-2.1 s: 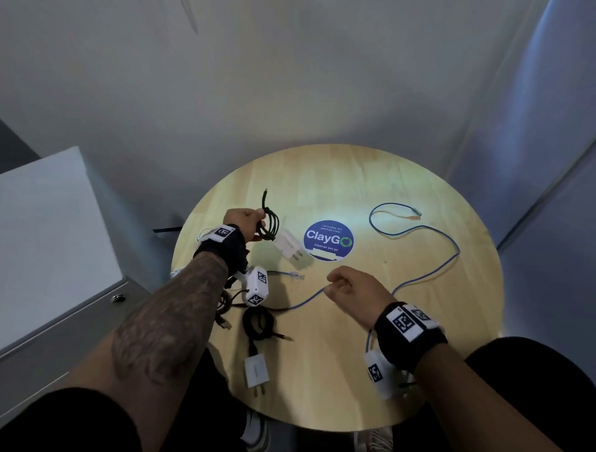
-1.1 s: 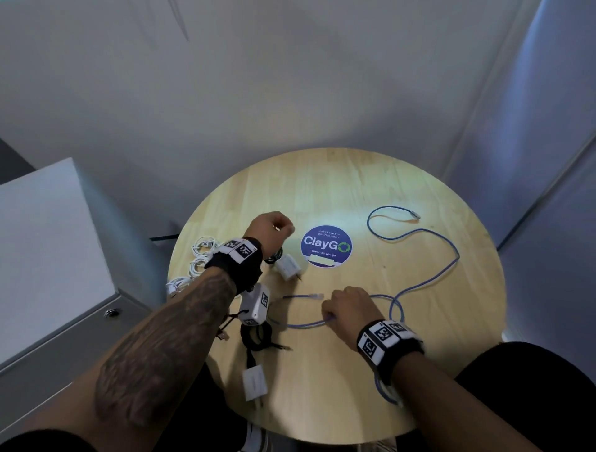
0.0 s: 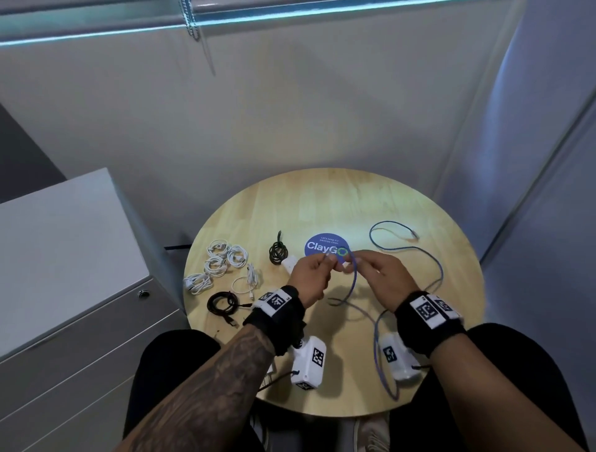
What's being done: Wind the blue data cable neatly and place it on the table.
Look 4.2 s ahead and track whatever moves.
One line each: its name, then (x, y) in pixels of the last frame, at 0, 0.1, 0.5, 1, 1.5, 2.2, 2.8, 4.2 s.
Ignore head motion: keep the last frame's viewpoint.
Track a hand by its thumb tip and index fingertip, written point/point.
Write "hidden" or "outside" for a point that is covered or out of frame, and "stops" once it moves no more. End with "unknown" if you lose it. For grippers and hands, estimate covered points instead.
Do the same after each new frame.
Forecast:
blue data cable: (377, 317) (374, 317) (384, 314) (372, 341) (376, 313) (354, 333) (368, 255) (337, 260)
left hand: (331, 255)/(339, 272) (325, 253)/(333, 268) (333, 261)/(339, 265) (297, 243)/(304, 239) (322, 271)/(329, 284) (302, 241)/(310, 239) (332, 286)/(340, 298) (334, 228)/(337, 225)
right hand: (357, 258)/(345, 259) (358, 251)/(343, 262) (359, 252)/(355, 260) (324, 293)/(326, 302) (363, 254)/(354, 251) (327, 285)/(324, 293) (378, 230)/(374, 240) (343, 279)/(346, 291)

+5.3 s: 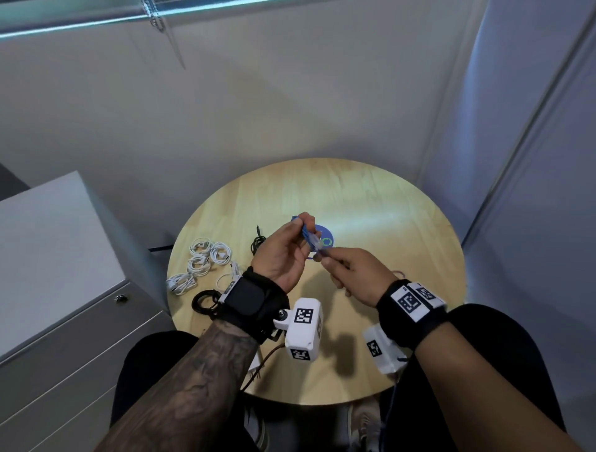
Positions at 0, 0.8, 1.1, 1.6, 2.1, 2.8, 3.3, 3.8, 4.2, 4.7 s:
blue data cable: (312, 240) (319, 253) (309, 245) (283, 251) (299, 256) (294, 268) (271, 254) (298, 279) (292, 274) (265, 269)
left hand: (298, 222)/(308, 222) (317, 240)/(330, 261) (311, 240)/(321, 240) (285, 248)/(293, 246) (293, 249)/(309, 249) (290, 262)/(298, 273) (261, 239)/(269, 237) (298, 274)/(306, 281) (277, 254)/(284, 268) (248, 251)/(254, 250)
right hand: (324, 259)/(315, 265) (337, 227)/(334, 233) (328, 251)/(317, 254) (313, 281)/(319, 290) (319, 254)/(310, 250) (304, 265)/(304, 271) (298, 276)/(287, 281) (309, 277)/(306, 280) (310, 265)/(300, 258) (292, 313)/(299, 318)

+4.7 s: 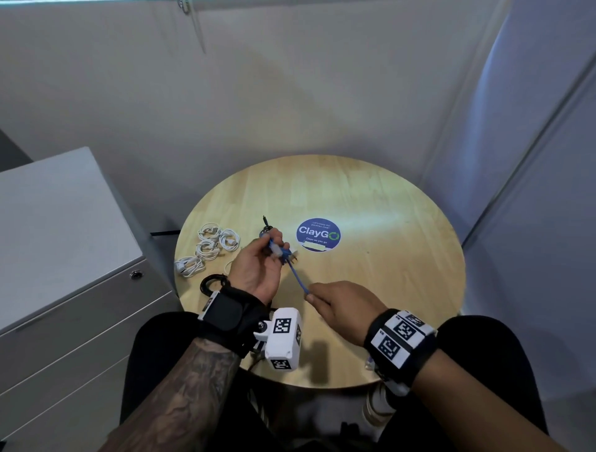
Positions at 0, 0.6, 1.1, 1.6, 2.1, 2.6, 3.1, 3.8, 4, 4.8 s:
blue data cable: (284, 254) (317, 277) (317, 281) (307, 263) (312, 272) (310, 274) (309, 265) (317, 265) (318, 266) (318, 278)
left hand: (268, 236)/(275, 235) (313, 254)/(313, 278) (314, 257)/(321, 278) (300, 237)/(303, 257) (306, 244)/(309, 266) (302, 247)/(305, 268) (298, 241)/(306, 259) (303, 244)/(315, 258) (306, 246)/(318, 261) (327, 271)/(320, 273)
right hand: (308, 298)/(313, 304) (327, 253)/(318, 257) (323, 280)/(322, 277) (336, 264)/(326, 264) (333, 257)/(334, 248) (325, 259)/(328, 256) (309, 272)/(320, 242) (304, 287)/(313, 242) (307, 275)/(317, 246) (324, 249)/(330, 257)

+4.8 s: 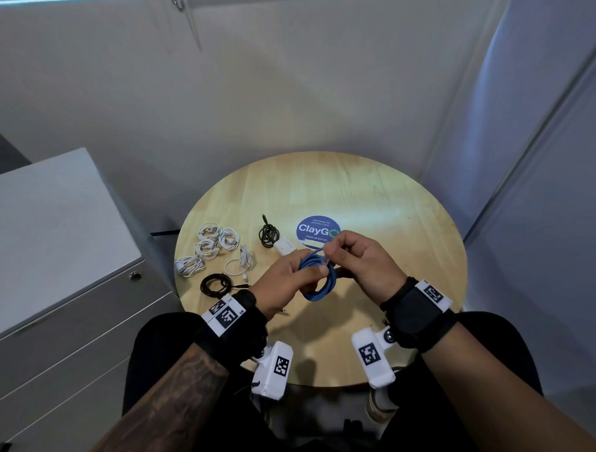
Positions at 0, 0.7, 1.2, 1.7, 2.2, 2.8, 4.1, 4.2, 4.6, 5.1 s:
blue data cable: (318, 277) (318, 280) (329, 266) (318, 255) (320, 252) (327, 241) (335, 264) (340, 269) (333, 249) (318, 251)
left hand: (327, 269)/(320, 271) (323, 255)/(322, 272) (325, 251)/(328, 258) (311, 236)/(319, 246) (320, 234)/(325, 236) (326, 242)/(326, 249) (334, 258)/(326, 273) (338, 264)/(329, 278) (327, 244)/(325, 263) (315, 242)/(311, 257)
right hand: (324, 247)/(330, 255) (323, 249)/(314, 251) (358, 216)/(353, 222) (331, 250)/(321, 241) (323, 251)/(325, 236) (335, 239)/(336, 220) (337, 208)/(323, 227) (325, 220)/(324, 239) (356, 196)/(351, 208) (331, 240)/(326, 242)

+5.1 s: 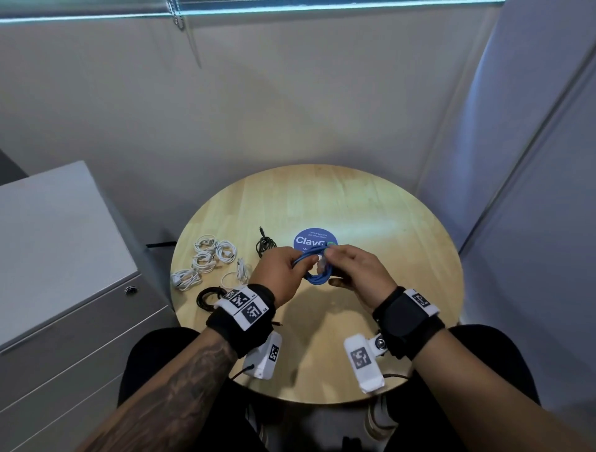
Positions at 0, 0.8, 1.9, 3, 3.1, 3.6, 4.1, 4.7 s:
blue data cable: (316, 265) (318, 243) (316, 232) (297, 273) (299, 278) (299, 283) (302, 281) (297, 279)
left hand: (312, 256)/(309, 271) (309, 242)/(316, 243) (304, 235)/(316, 236) (291, 272)/(290, 280) (284, 272)/(278, 274) (280, 273)/(271, 273) (293, 285)/(295, 282) (295, 292)/(291, 286)
right hand: (328, 254)/(323, 256) (327, 245)/(323, 231) (338, 232)/(328, 235) (305, 277)/(307, 276) (306, 282)/(308, 280) (301, 277)/(313, 271) (308, 279)/(310, 276) (310, 282)/(306, 280)

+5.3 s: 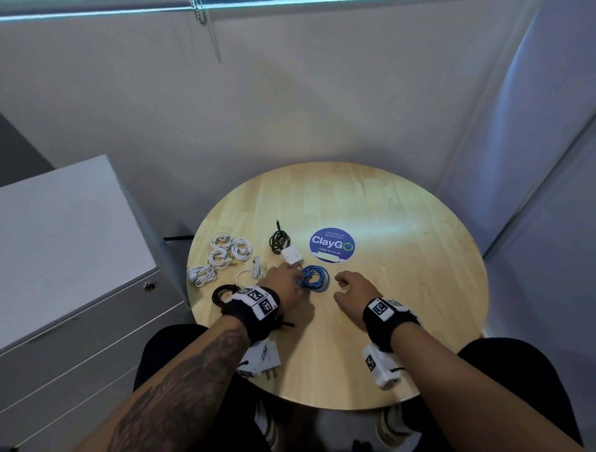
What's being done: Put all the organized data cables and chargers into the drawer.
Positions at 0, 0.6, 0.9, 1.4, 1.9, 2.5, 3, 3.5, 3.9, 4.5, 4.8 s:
blue data cable: (314, 278) (313, 273) (313, 273) (313, 273) (313, 273) (313, 273) (313, 273) (313, 273) (313, 273) (332, 277) (333, 287)
white top cabinet drawer: (88, 331) (88, 331) (88, 331) (88, 329) (95, 337) (92, 372) (120, 441) (126, 427) stops
left hand: (300, 286)/(303, 276) (180, 315)/(187, 311) outside outside outside (26, 385)/(26, 372) outside (203, 340)/(180, 346) (310, 271)/(301, 257) (321, 281)/(320, 282) (322, 286)/(323, 288)
right hand: (338, 294)/(337, 279) (300, 438)/(299, 446) outside (311, 447)/outside (313, 450)/outside (310, 451)/outside outside outside outside (305, 447)/(311, 445) (302, 445)/(308, 445)

